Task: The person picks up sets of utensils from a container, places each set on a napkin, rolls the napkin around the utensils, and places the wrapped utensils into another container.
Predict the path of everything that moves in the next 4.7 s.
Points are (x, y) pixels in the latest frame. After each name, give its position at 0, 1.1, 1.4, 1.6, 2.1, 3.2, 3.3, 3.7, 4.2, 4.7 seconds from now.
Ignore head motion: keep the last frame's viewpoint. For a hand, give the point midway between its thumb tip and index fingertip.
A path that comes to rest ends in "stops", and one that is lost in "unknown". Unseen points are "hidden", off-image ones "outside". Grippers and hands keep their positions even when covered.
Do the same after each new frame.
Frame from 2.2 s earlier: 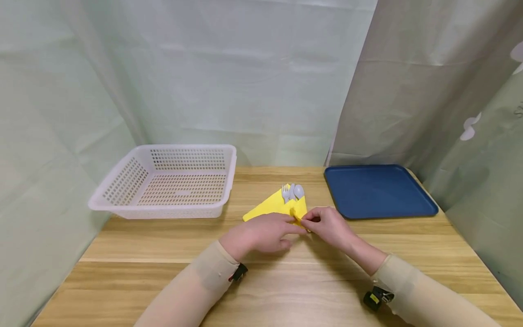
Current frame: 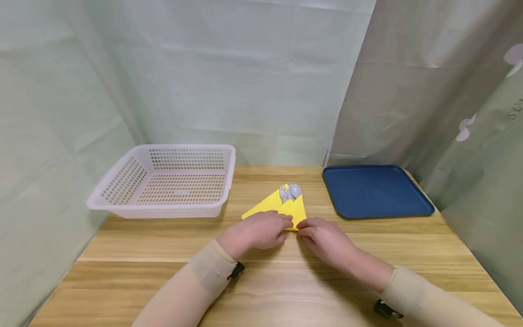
right hand: (293, 236) (299, 230) (296, 223) (291, 214) (290, 207) (291, 204) (291, 204) (291, 203) (299, 213) (299, 211)

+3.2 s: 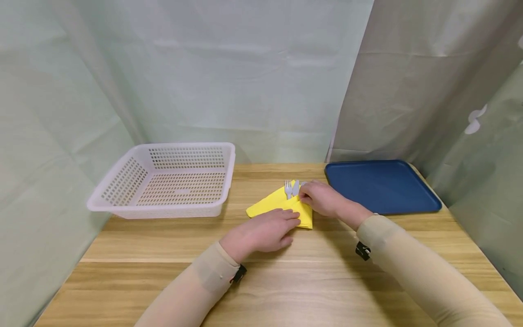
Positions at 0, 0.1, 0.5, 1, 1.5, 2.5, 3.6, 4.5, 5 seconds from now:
left hand: (287, 232) (288, 233) (291, 235) (291, 235) (291, 235) (287, 232) (274, 217) (258, 208) (255, 210)
right hand: (293, 202) (293, 202) (294, 201) (302, 212) (302, 209) (297, 233) (296, 235) (296, 234) (293, 233)

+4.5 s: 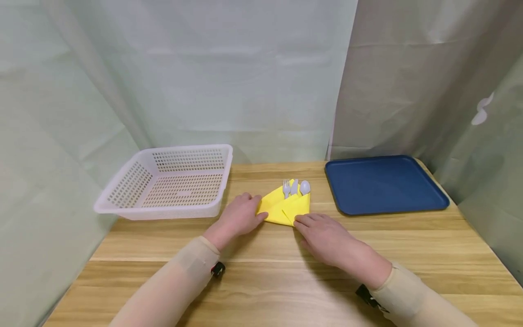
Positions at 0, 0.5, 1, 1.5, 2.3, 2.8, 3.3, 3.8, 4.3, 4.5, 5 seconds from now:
left hand: (255, 208) (251, 210) (255, 208) (254, 213) (261, 208) (256, 211) (260, 208) (266, 209) (267, 211) (270, 211) (276, 209)

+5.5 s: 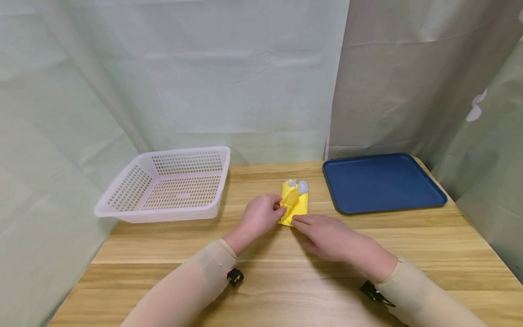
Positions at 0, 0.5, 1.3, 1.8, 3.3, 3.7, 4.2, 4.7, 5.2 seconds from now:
left hand: (276, 209) (281, 211) (286, 213) (286, 221) (282, 229) stops
right hand: (290, 234) (292, 237) (292, 240) (297, 250) (298, 235) stops

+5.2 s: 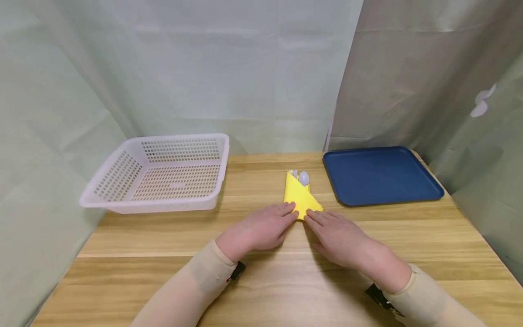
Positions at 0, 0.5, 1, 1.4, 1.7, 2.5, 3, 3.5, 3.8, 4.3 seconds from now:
left hand: (284, 221) (284, 222) (284, 222) (280, 222) (276, 214) (274, 203) (276, 205) (280, 208) stops
right hand: (300, 231) (305, 221) (298, 225) stops

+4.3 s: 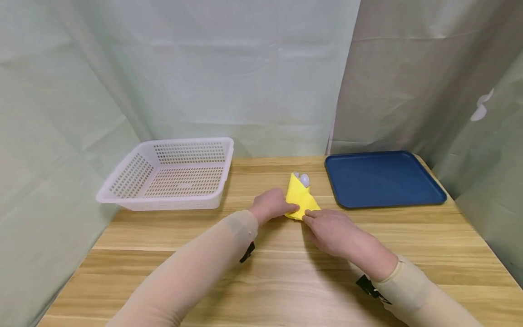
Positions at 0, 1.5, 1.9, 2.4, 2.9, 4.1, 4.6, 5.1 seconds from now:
yellow napkin: (300, 199) (300, 198) (301, 198) (300, 197) (299, 189) (278, 171) stops
grey plastic cutlery set: (302, 180) (302, 178) (303, 179) (312, 181) (307, 167) (273, 142) (267, 142) (268, 140)
left hand: (282, 208) (284, 210) (286, 207) (285, 207) (287, 200) (274, 183) stops
right hand: (300, 229) (299, 229) (298, 229) (294, 234) (293, 224) (281, 187) (281, 186) (284, 183)

